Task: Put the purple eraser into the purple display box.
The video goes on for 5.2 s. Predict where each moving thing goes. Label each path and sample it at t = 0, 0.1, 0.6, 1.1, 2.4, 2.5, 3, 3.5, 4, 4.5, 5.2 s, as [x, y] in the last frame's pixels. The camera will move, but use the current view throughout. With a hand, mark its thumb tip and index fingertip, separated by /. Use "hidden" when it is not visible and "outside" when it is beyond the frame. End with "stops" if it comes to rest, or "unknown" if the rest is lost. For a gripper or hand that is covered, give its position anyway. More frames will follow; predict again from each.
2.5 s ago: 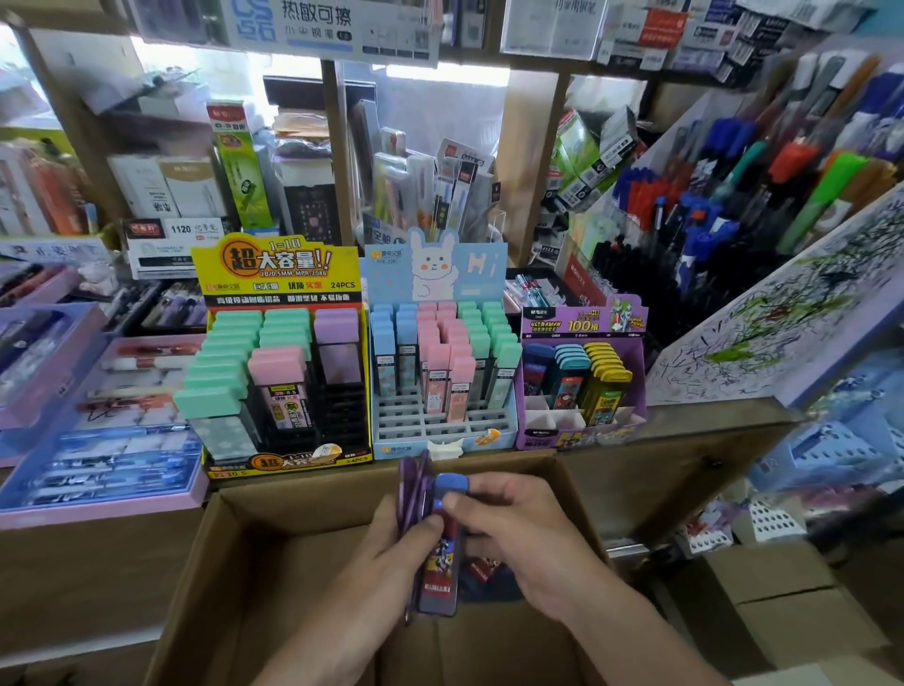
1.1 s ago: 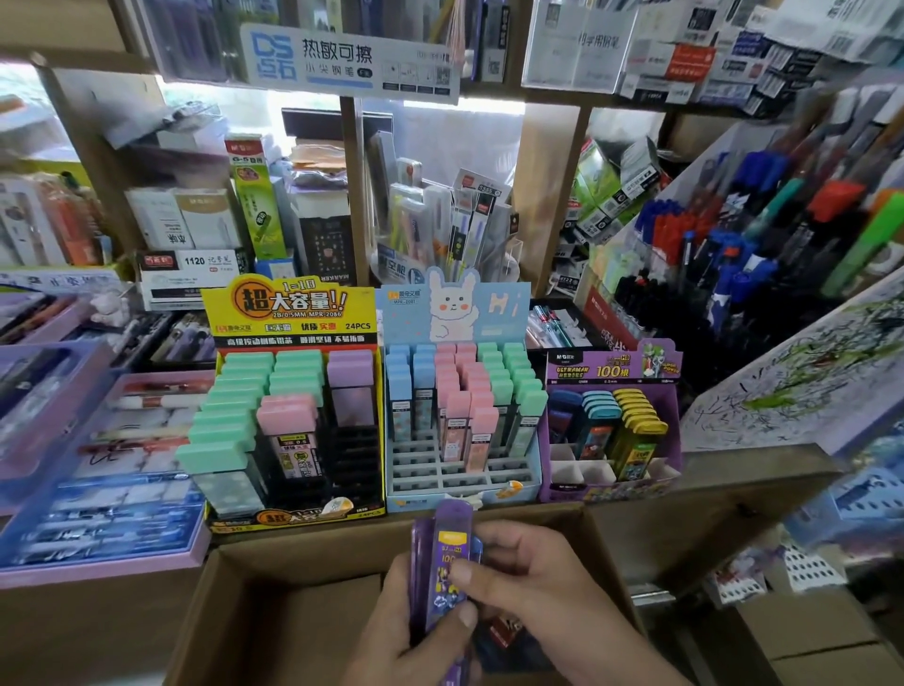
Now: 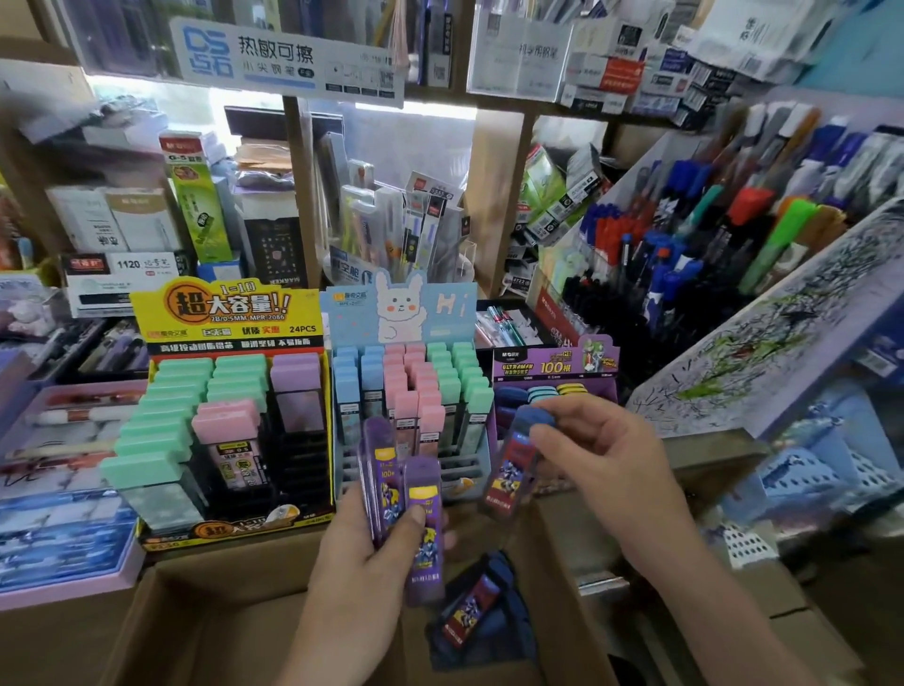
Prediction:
blue eraser case with red label: [516, 464] [522, 433] [519, 395] [509, 403] [511, 411] stops
purple eraser case: [422, 530] [423, 533] [420, 538] [422, 536] [441, 531] [448, 513] [511, 465] [645, 417] [642, 391] [616, 412] [634, 413]
purple eraser case: [384, 478] [385, 484] [384, 491] [387, 495] [409, 484] [414, 487] [420, 495] [438, 506] [504, 517] [549, 513] [582, 503]
purple eraser case: [369, 491] [370, 495] [370, 501] [371, 505] [384, 499] [387, 501] [395, 507] [419, 507] [483, 515] [533, 513] [560, 511]
left hand: [413, 509]/[420, 478] [416, 512]/[422, 484] [416, 521]/[416, 487] [420, 527]/[417, 491] [436, 519]/[440, 491] [435, 520]/[438, 495] [436, 523]/[444, 516] [440, 512]/[464, 515] [518, 526]/[521, 513] [571, 525]/[562, 504] [609, 518]/[582, 493]
right hand: [530, 432]/[529, 410] [543, 404]/[541, 389] [537, 376]/[525, 360] [519, 397]/[516, 381] [451, 462]/[449, 461] [468, 451]/[465, 451] [542, 427]/[534, 418] [675, 381]/[667, 371] [652, 362]/[650, 351] [612, 385]/[604, 371] [634, 397]/[629, 409]

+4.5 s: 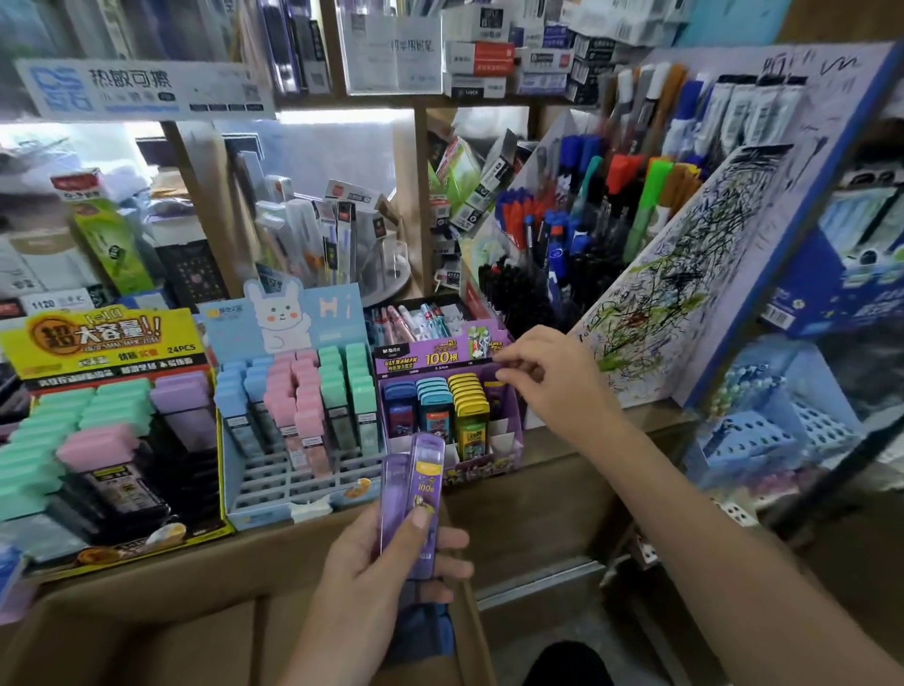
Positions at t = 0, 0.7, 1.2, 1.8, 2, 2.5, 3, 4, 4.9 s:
purple eraser case: [424, 505] [465, 492] [484, 486] [525, 384] [507, 372] [497, 396] [505, 403] stops
purple eraser case: [394, 506] [423, 502] [435, 500] [419, 512] [417, 513] [414, 517] [428, 472] [502, 362] [499, 355]
left hand: [424, 515]/[434, 495] [462, 504]/[460, 481] [479, 500]/[476, 476] [431, 492]/[453, 494] [433, 496]/[452, 494] [424, 499]/[444, 493] [441, 455]/[459, 442] [512, 352]/[510, 358] [504, 359]/[515, 340]
right hand: [501, 369]/[494, 356] [513, 379]/[508, 391] [491, 437]/[488, 428] [533, 358]/[528, 349] [519, 357]/[511, 345] [504, 381]/[496, 365] [537, 414]/[532, 409] [552, 448]/[549, 445] [550, 449]/[549, 445]

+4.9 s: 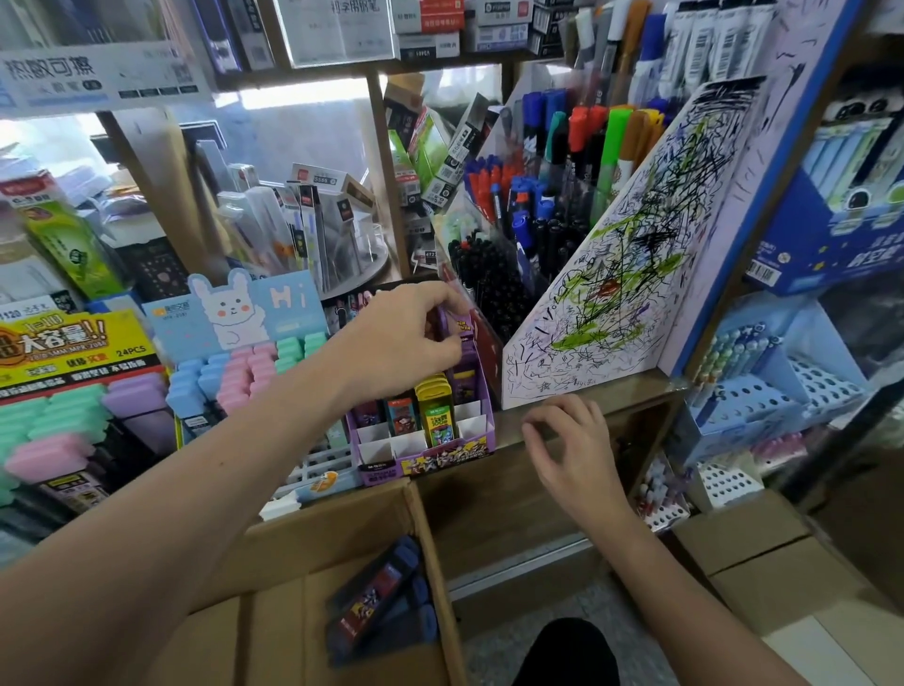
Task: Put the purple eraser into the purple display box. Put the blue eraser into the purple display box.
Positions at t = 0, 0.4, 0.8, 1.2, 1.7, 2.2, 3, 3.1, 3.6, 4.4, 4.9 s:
purple eraser case: [458, 335] [457, 334] [465, 346] [462, 357] [467, 371] stops
blue eraser case with red label: [373, 597] [373, 597] [373, 597] [373, 597] [373, 597] [373, 597] [373, 597] [373, 597] [374, 590] [348, 619] [278, 597]
blue eraser case with red label: hidden hidden hidden hidden hidden hidden hidden hidden hidden [328, 616] [249, 602]
left hand: [461, 340]/[473, 318] [458, 323]/[466, 297] [450, 324]/[463, 302] [459, 326]/[479, 305] [458, 349]/[461, 336] [463, 340]/[465, 345] [323, 553]/[325, 543] [328, 572]/[336, 544] [352, 623]/[348, 568] [334, 672]/[334, 617] [277, 617]/[290, 580]
right hand: [528, 428]/[526, 425] [528, 429]/[525, 425] [529, 428]/[527, 424] [529, 429]/[526, 425] [527, 431]/[525, 425] [527, 430]/[526, 424] [389, 552]/[376, 533] [366, 616]/[366, 577] [358, 685]/[360, 637] [340, 622]/[344, 603] [261, 579]/[258, 578]

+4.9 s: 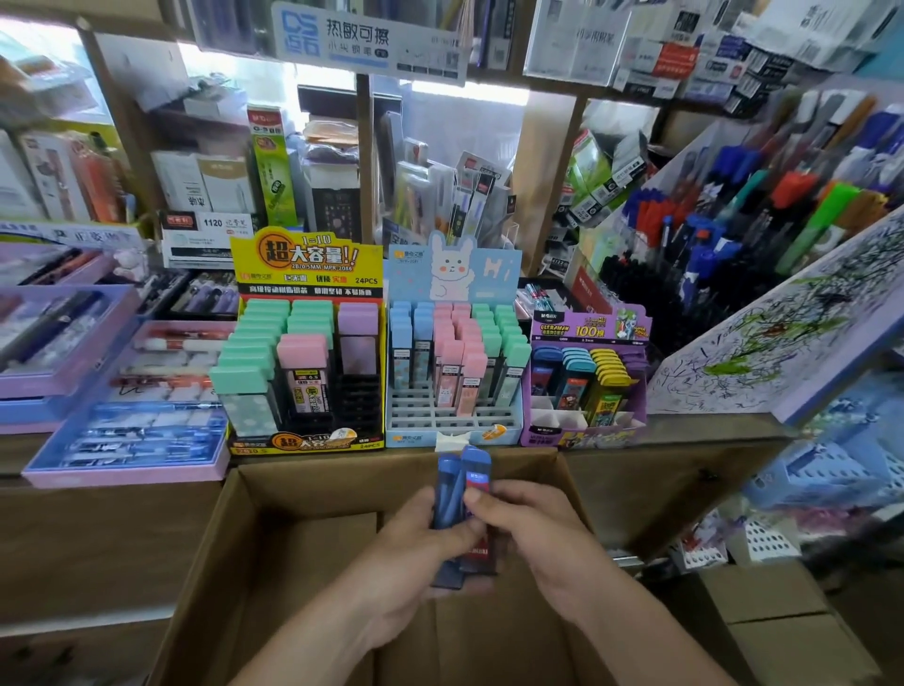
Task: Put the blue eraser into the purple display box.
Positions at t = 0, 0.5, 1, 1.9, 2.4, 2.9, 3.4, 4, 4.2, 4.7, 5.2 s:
blue eraser case with red label: [477, 512] [491, 471] [562, 370] [543, 369] [541, 366] [539, 364] [539, 364] [539, 364] [539, 364] hidden hidden
blue eraser case with red label: [455, 509] [458, 460] [436, 483] [439, 478] [457, 475] [463, 487] [464, 473] [523, 419] [561, 389] [555, 368] [544, 370]
blue eraser case with red label: [445, 512] [438, 470] [415, 471] [416, 476] [428, 471] [438, 482] [425, 468] [428, 497] stops
left hand: [487, 526]/[484, 501] [461, 471]/[473, 455] [449, 496]/[452, 463] [453, 491]/[452, 458] [472, 486]/[471, 460] [454, 457]/[485, 470] [490, 509]/[471, 478] [433, 467]/[460, 471] [433, 469]/[461, 471] [434, 469]/[455, 467] [436, 469]/[456, 464]
right hand: [465, 494]/[455, 494] [502, 440]/[501, 424] [585, 346]/[574, 334] [553, 364]/[554, 354] [516, 384]/[511, 372] [481, 432]/[484, 438] [487, 451]/[483, 418] [554, 403]/[549, 382] [585, 376]/[581, 359] [573, 347]/[565, 334] [555, 364]/[551, 352]

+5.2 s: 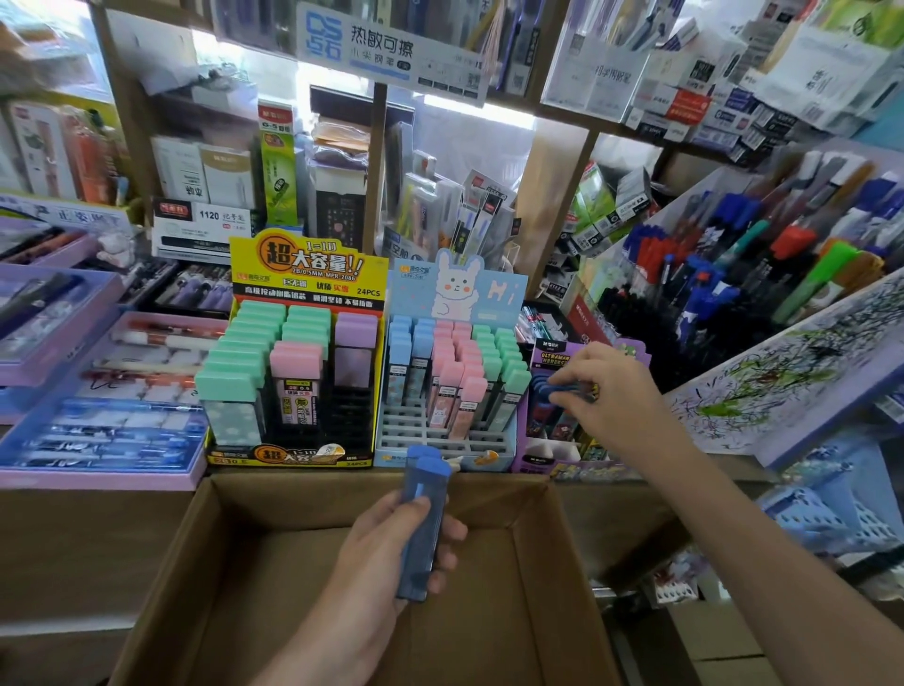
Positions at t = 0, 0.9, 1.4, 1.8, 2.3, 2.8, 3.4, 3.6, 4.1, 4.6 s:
blue eraser case with red label: [422, 528] [439, 532] [471, 521] [514, 465] [577, 406] [551, 405] [546, 408] stops
blue eraser case with red label: [410, 488] [420, 500] [423, 504] [418, 509] [414, 510] [416, 512] [423, 512] [422, 510] [422, 497] [466, 466]
left hand: [428, 496]/[448, 492] [451, 499]/[464, 489] [470, 518]/[463, 496] [433, 496]/[452, 495] [426, 496]/[442, 492] [429, 499]/[444, 494] [434, 501]/[450, 493] [432, 498]/[448, 486] [421, 470]/[449, 476] [490, 469]/[487, 456]
right hand: [554, 394]/[551, 382] [471, 466]/[463, 475] [508, 446]/[479, 444] [539, 445]/[544, 429] [588, 387]/[588, 371] [568, 386]/[564, 366] [557, 404]/[559, 389] [556, 426]/[549, 414] [460, 581]/[456, 566] [468, 602]/[470, 580]

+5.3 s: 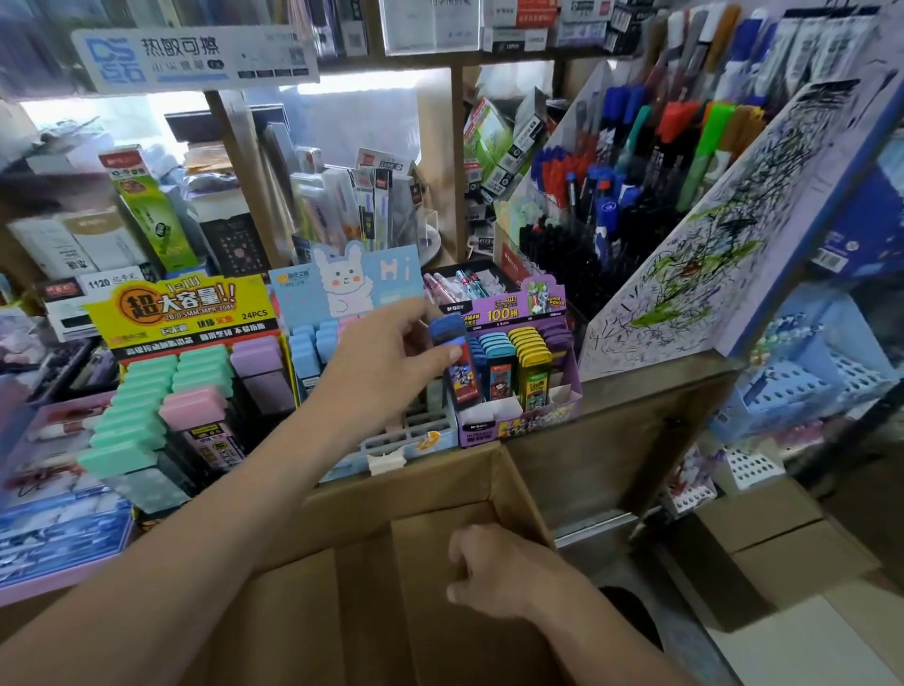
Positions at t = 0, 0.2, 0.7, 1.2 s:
blue eraser case with red label: [458, 361] [463, 355] [470, 370] [469, 380]
left hand: [461, 344]/[450, 341] [466, 335]/[456, 334] [478, 363]/[466, 335] [462, 357]/[459, 357]

